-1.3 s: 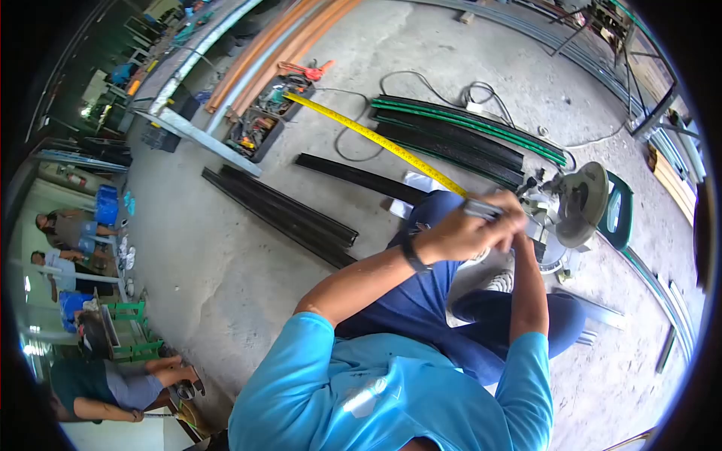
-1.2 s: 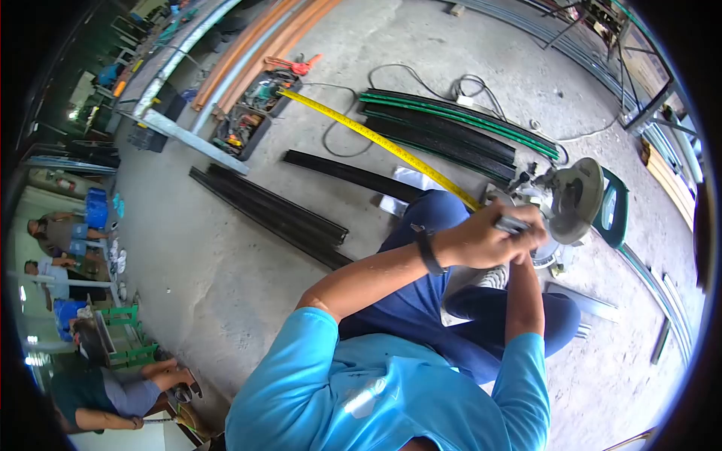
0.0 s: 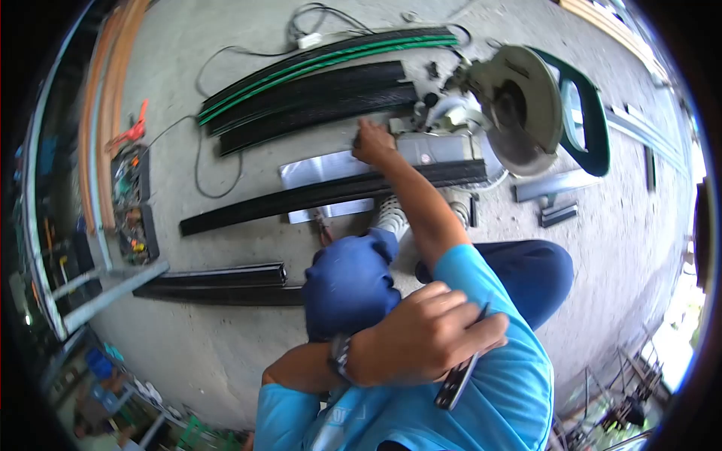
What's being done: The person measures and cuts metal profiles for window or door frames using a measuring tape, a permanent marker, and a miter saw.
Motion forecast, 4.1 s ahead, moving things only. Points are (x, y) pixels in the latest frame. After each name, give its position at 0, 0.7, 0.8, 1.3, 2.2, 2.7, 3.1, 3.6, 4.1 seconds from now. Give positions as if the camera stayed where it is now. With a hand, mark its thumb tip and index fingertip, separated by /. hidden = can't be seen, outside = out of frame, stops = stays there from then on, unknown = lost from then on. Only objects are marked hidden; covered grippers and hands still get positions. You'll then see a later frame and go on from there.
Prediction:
permanent marker: (461, 370) (456, 378) (458, 375) (319, 198) (370, 162) hidden hidden hidden hidden
long black metal profile: (333, 192) (333, 192) (333, 192) (335, 194) (353, 161) (352, 159) (352, 159) (347, 158) (344, 161)
Makita miter saw: (513, 113) (513, 113) (513, 113) (513, 113) (515, 112) (510, 133) (505, 138) (502, 140) (507, 137)
left hand: (491, 345)/(493, 324) (494, 359)/(480, 340) (496, 361)/(483, 342) (336, 202)/(320, 181) (375, 174)/(373, 143) (378, 169)/(377, 138) (377, 168)/(377, 138) (412, 150)/(394, 132) (415, 149)/(394, 134)
right hand: (358, 148)/(362, 125) (399, 201)/(403, 168) (438, 192)/(455, 165) (470, 212)/(482, 196) (578, 86)/(593, 84) (557, 155)/(558, 158) (543, 174)/(546, 176) (540, 176)/(545, 178) (582, 166)/(552, 163)

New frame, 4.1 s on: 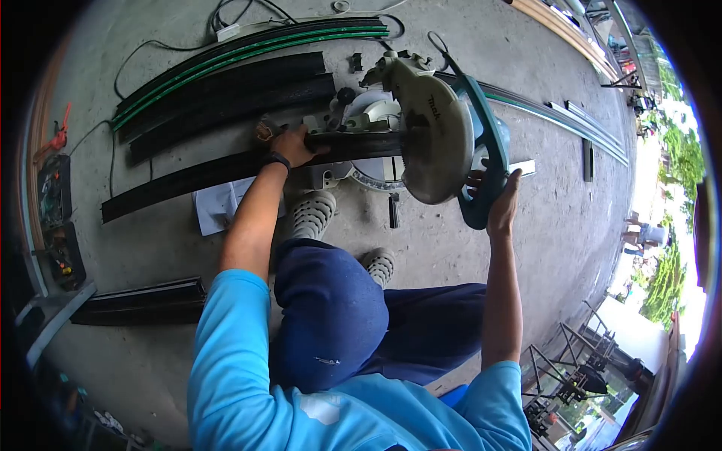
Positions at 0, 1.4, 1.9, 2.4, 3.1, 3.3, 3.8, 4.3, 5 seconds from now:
long black metal profile: (253, 165) (253, 163) (253, 163) (253, 162) (253, 163) (253, 163) (261, 161) (267, 155) (286, 150)
Makita miter saw: (432, 135) (428, 137) (427, 138) (430, 138) (428, 138) (428, 138) (437, 144) (458, 148) (463, 147)
right hand: (518, 171)/(482, 165) (503, 184)/(470, 183) (502, 185)/(470, 184) (505, 182)/(472, 182) (502, 184)/(470, 184) (502, 185)/(469, 184) (494, 186)/(468, 186) (496, 186)/(476, 193) (491, 192)/(475, 195)

